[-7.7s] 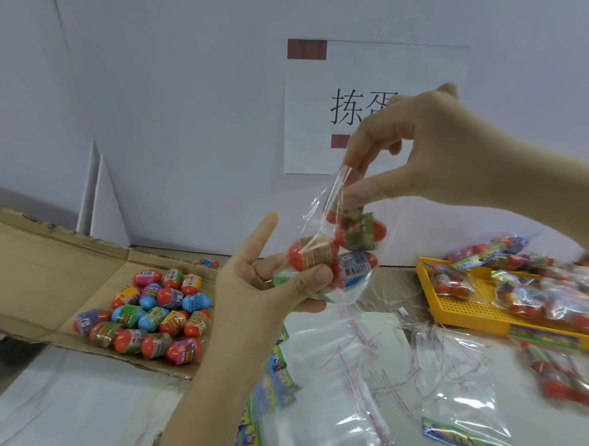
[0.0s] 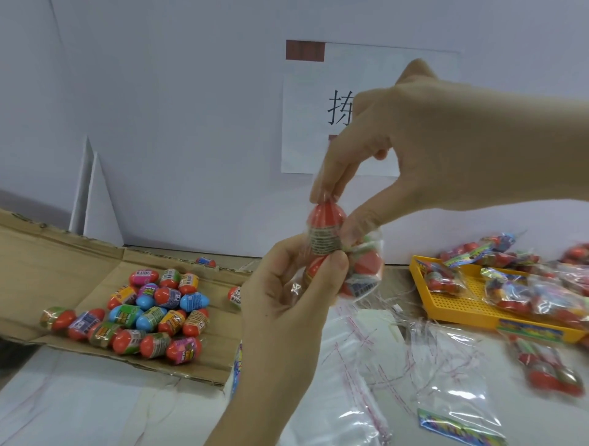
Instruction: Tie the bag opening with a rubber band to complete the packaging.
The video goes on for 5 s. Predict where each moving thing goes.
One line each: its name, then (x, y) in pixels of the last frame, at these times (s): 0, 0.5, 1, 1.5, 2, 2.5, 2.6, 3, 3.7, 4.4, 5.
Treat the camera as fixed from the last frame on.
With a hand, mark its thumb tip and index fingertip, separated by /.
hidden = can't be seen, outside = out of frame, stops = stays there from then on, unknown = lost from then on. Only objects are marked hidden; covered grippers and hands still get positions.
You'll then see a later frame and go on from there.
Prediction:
clear plastic bag of toy eggs: hidden hidden (311, 238) (309, 244) (311, 249) (328, 256) (335, 258) (340, 253) (331, 255) (351, 275) (357, 279)
red toy egg with green label: hidden hidden (289, 215) (285, 225) (287, 233) (309, 243) (317, 246) (317, 246) (307, 242) (326, 248) (335, 245)
red toy egg with green label: hidden hidden (336, 232) (332, 231) (330, 234) (347, 239) (353, 246) (355, 224) (351, 244) (371, 270) (375, 267)

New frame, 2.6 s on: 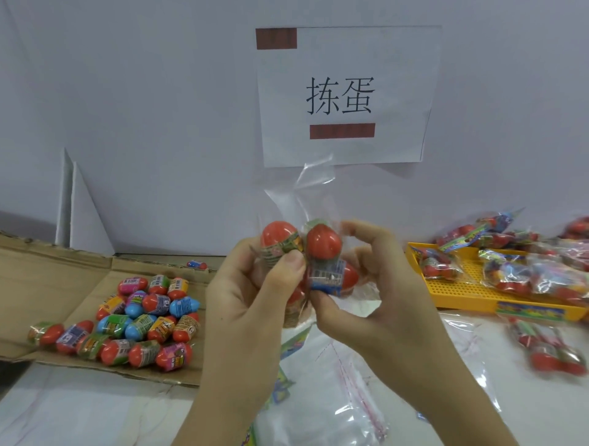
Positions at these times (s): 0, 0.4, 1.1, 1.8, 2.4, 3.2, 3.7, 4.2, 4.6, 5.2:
clear plastic bag of toy eggs: (304, 256) (308, 249) (298, 253) (318, 272) (324, 276) (318, 278) (338, 286) (348, 292) (349, 290) (341, 293)
red toy egg with green label: (281, 245) (281, 244) (272, 240) (291, 246) (300, 242) (292, 238) (317, 247) (323, 252) (326, 252) hidden
red toy egg with green label: (322, 241) (322, 217) (318, 239) (339, 266) (343, 262) (337, 265) (368, 270) (364, 242) (371, 266) (366, 274)
left hand: (305, 261)/(314, 255) (306, 258)/(313, 253) (305, 252)/(299, 252) (318, 262)/(322, 260) (327, 272)/(332, 248) (349, 263)/(338, 243) (366, 289)/(337, 241) (354, 294)/(361, 267) (305, 254)/(331, 247) unknown
right hand: (309, 302)/(330, 230) (314, 290)/(323, 222) (316, 308)/(317, 246) (369, 316)/(329, 247) (360, 282)/(335, 264) (362, 288)/(338, 287) (373, 287)/(327, 280) (377, 285)/(363, 289) (399, 285)/(350, 234) (352, 298)/(338, 242)

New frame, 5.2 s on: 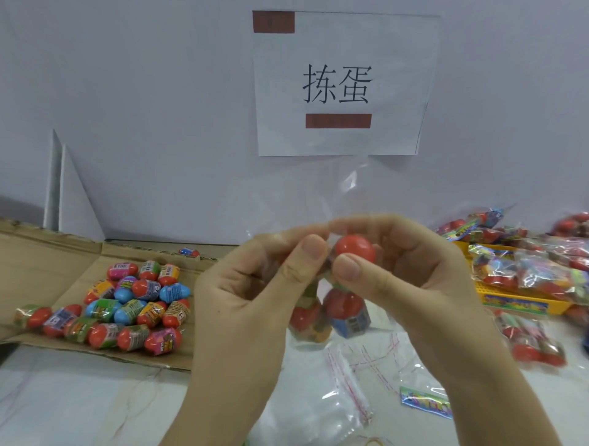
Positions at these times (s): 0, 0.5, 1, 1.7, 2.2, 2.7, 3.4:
clear plastic bag of toy eggs: (327, 276) (326, 280) (329, 261) (326, 256) (318, 259) (325, 261) (343, 265)
red toy egg with green label: hidden hidden (310, 245) (306, 238) (295, 244) (304, 247) (319, 261)
red toy egg with green label: (352, 257) (351, 261) (352, 237) (339, 233) (333, 240) (348, 242) (371, 259)
right hand: (336, 279)/(327, 227) (353, 244)/(336, 218) (365, 237)/(343, 232) (346, 237)/(334, 215) (367, 225)/(353, 225) (325, 267)/(331, 227) (338, 286)/(342, 263)

